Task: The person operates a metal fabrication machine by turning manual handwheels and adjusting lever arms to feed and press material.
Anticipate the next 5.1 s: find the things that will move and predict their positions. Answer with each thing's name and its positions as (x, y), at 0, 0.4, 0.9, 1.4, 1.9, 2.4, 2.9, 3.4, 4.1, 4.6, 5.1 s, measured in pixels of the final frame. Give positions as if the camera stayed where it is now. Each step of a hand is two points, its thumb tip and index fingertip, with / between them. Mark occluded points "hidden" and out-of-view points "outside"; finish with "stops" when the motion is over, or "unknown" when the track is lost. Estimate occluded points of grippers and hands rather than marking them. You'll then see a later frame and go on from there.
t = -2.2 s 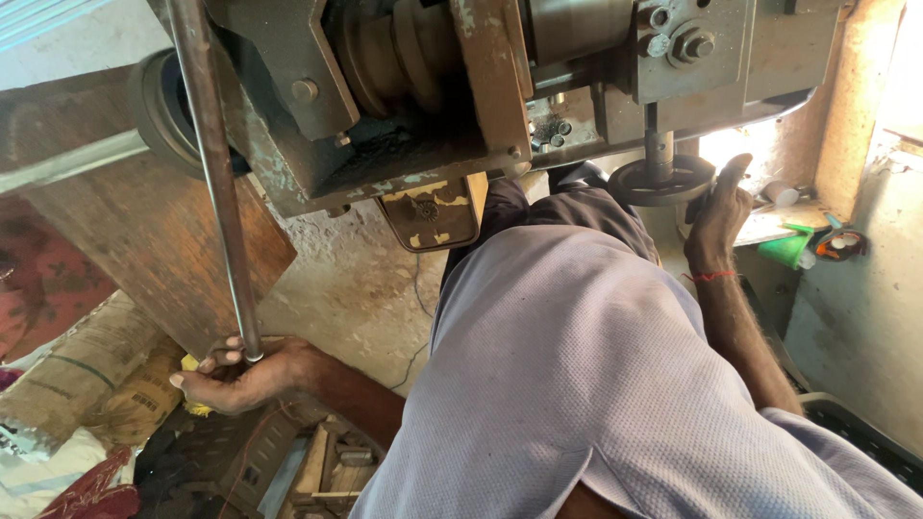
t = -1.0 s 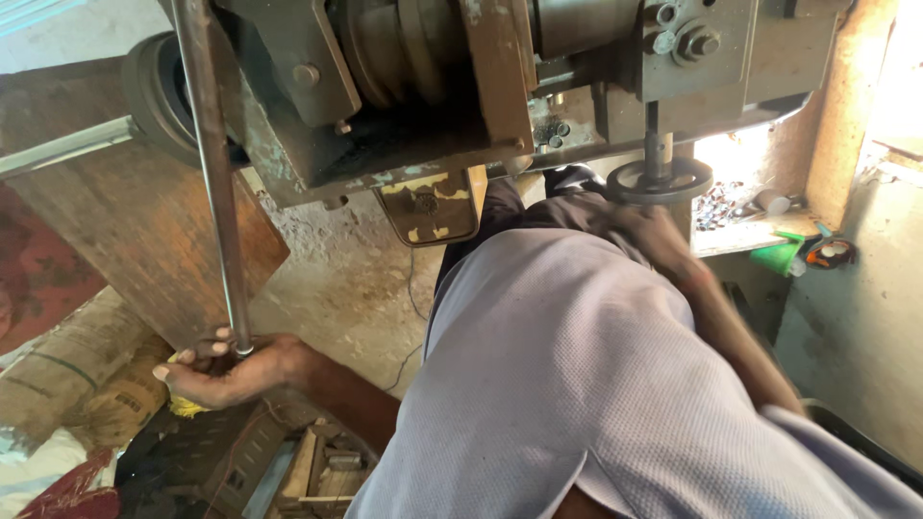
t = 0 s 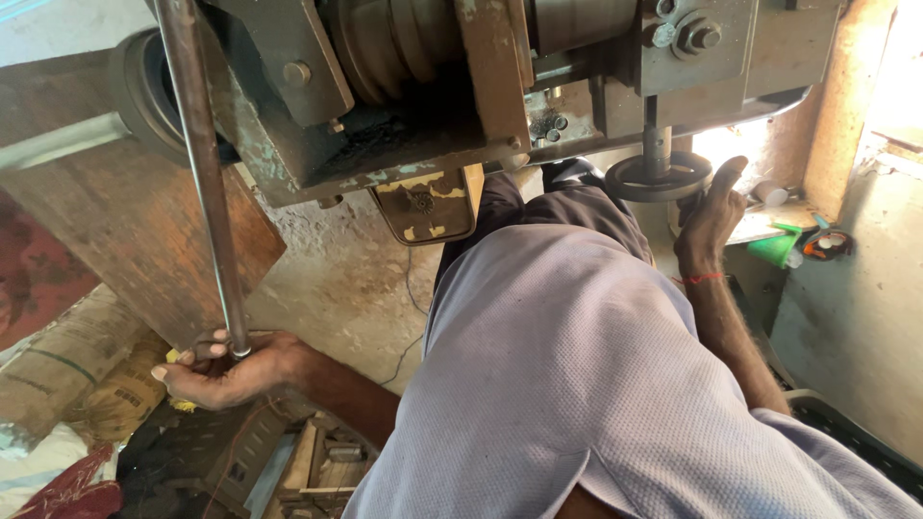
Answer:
long shiny steel lever: (208, 173) (218, 174) (222, 177) (224, 175) (212, 172) (208, 174) (213, 174) (227, 176) (228, 173) (216, 171) (214, 173)
left hand: (158, 377)/(190, 359) (209, 338)/(165, 369) (226, 337)/(178, 380) (216, 337)/(167, 377) (190, 363)/(163, 373) (163, 388)/(188, 360) (195, 366)/(169, 363) (220, 361)/(180, 378) (178, 383)/(206, 363) (202, 351)/(162, 381) (159, 387)/(201, 369)
right hand: (747, 166)/(684, 198) (690, 180)/(660, 204) (644, 208)/(630, 208) (629, 210)/(619, 203) (663, 186)/(644, 214) (744, 161)/(678, 176) (613, 189)/(617, 200) (631, 191)/(626, 181) (620, 195)/(622, 195) (637, 202)/(626, 213) (746, 164)/(687, 184)

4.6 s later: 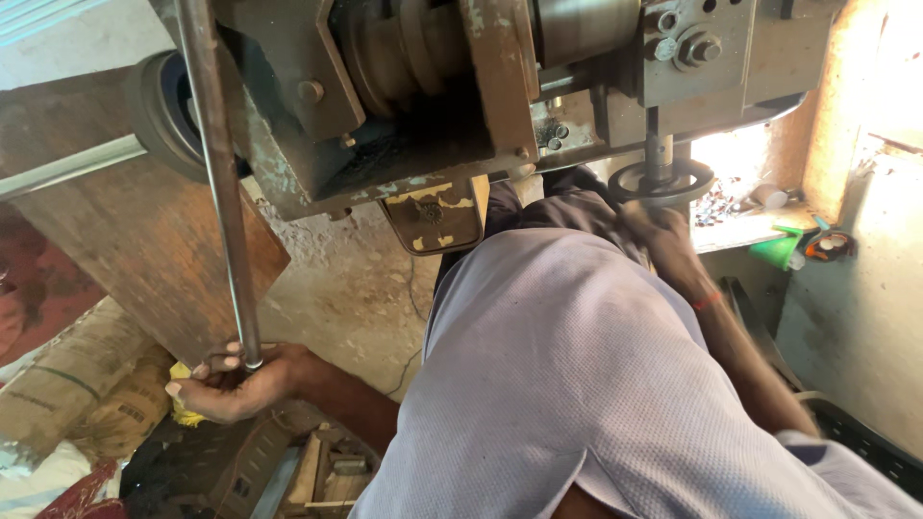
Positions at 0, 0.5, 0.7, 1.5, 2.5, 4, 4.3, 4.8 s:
left hand: (208, 356)/(170, 386) (166, 392)/(207, 374) (169, 391)/(209, 371) (215, 362)/(194, 377) (162, 395)/(200, 375) (220, 356)/(174, 389) (245, 349)/(197, 394) (180, 395)/(215, 374)
right hand: (637, 205)/(627, 217) (744, 167)/(686, 187) (750, 161)/(695, 198) (627, 214)/(616, 212) (649, 204)/(646, 198) (625, 203)/(610, 205) (645, 191)/(641, 184) (613, 190)/(625, 192)

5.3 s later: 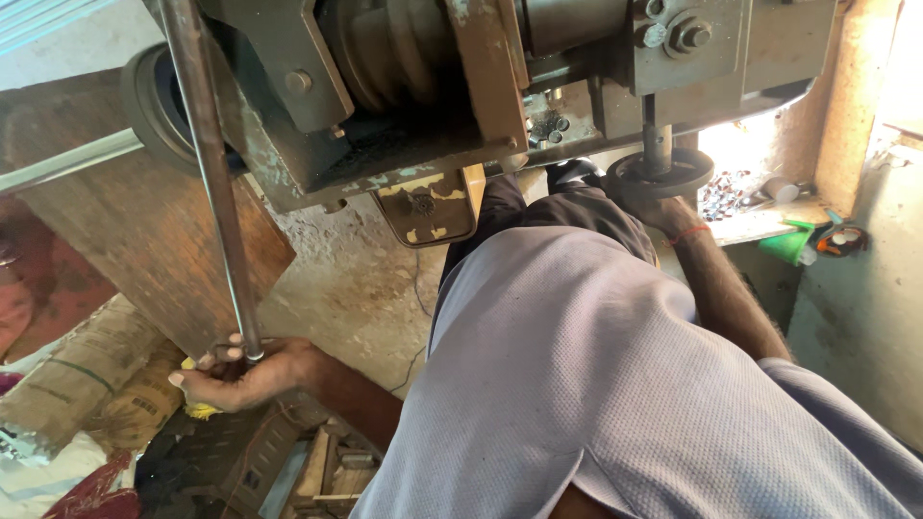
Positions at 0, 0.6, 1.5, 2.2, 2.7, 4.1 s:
long shiny steel lever: (216, 176) (257, 196) (248, 179) (245, 167) (253, 180) (270, 207)
round metal handwheel: (659, 173) (637, 167) (605, 213) stops
left hand: (172, 385)/(205, 366) (247, 361)/(266, 345) (269, 291)/(296, 282) (285, 280)/(305, 238) (288, 280)/(312, 245) (297, 290)/(327, 262)
right hand: (610, 184)/(616, 184) (618, 195)/(631, 193) (742, 125)/(755, 112) outside outside outside

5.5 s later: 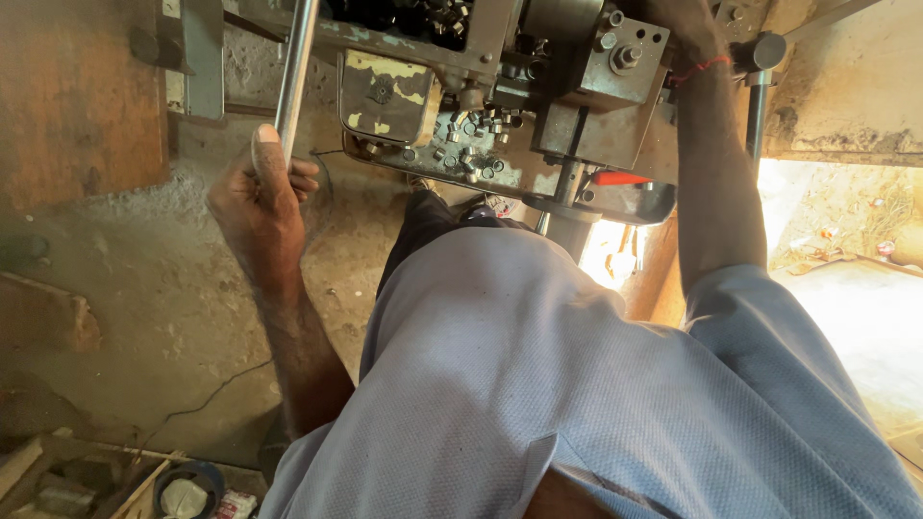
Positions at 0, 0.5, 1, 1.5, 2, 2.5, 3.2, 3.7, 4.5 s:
long shiny steel lever: (297, 65) (296, 63) (298, 67) (299, 81) (295, 96) (317, 96) (335, 52) (363, 88) (373, 80)
left hand: (265, 135)/(301, 168) (264, 134)/(302, 167) (265, 143)/(302, 172) (262, 140)/(300, 170) (270, 160)/(301, 186) (310, 191)/(324, 192) (331, 215)/(348, 194) (366, 232)/(348, 180) (388, 252)/(381, 218)
right hand: outside outside/(643, 2) outside/(644, 1) (683, 35)/(678, 32) (517, 172)/(517, 161) (511, 153)/(513, 138) (543, 154)/(555, 150) (549, 131)/(558, 123) (532, 212)/(539, 201)

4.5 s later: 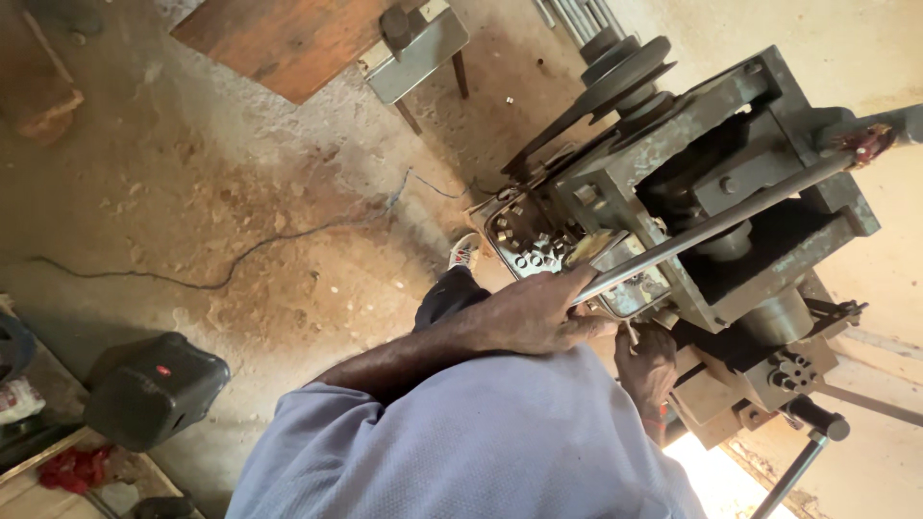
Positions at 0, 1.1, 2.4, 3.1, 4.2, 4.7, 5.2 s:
long shiny steel lever: (721, 222) (722, 242) (715, 242) (717, 268) (695, 218) (643, 198) (790, 358)
dark feed lever with round hub: (783, 486) (783, 486) (783, 486) (783, 486) (783, 486) (783, 486) outside
left hand: (608, 330)/(595, 284) (596, 338)/(605, 315) (574, 353)/(609, 310) (573, 306)/(580, 272) (548, 235)/(564, 214) (514, 224)/(512, 209) (682, 346)/(686, 308)
right hand: (626, 329)/(635, 324) (624, 327)/(637, 319) (637, 339)/(660, 343) (613, 337)/(639, 339) (606, 323)/(623, 316) (644, 419)/(650, 433) outside

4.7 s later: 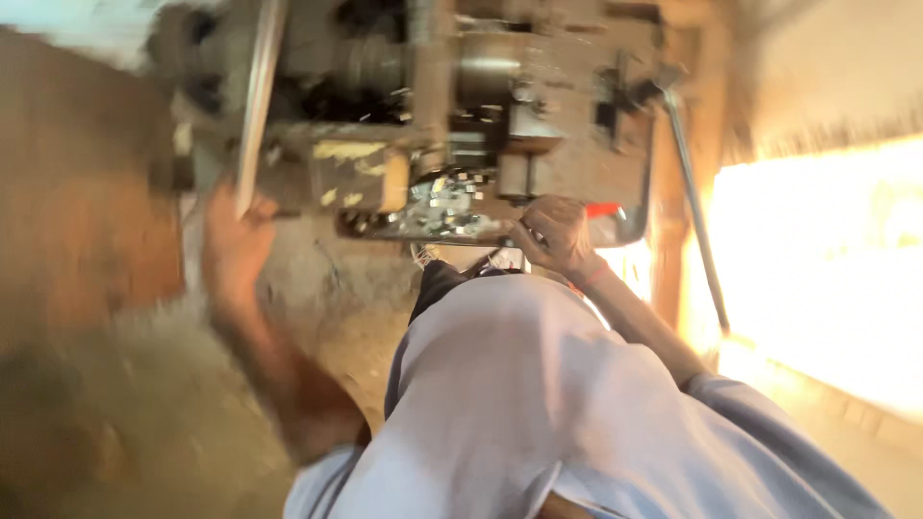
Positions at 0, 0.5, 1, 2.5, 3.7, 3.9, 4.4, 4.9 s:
long shiny steel lever: (260, 94) (429, 63) (786, 104) hidden (248, 55) (239, 58) (260, 62) (281, 23)
round metal handwheel: (558, 235) (558, 235) (558, 235) (558, 235) (558, 235) (558, 235) (545, 193) (551, 182)
dark feed lever with round hub: (697, 213) (710, 206) (670, 176) (677, 181) (703, 104) stops
left hand: (265, 206)/(254, 199) (373, 146)/(344, 121) (779, 206)/(766, 177) (871, 130)/(819, 125) (166, 99)/(190, 101) (146, 123)/(166, 111) (170, 132)/(189, 124) (192, 115)/(214, 120)
right hand: (515, 218)/(530, 221) (700, 242)/(698, 246) (652, 205)/(655, 199) (634, 197)/(633, 196) (558, 241)/(559, 233) (555, 247)/(554, 241) (512, 211)/(513, 209) (552, 202)/(542, 205)

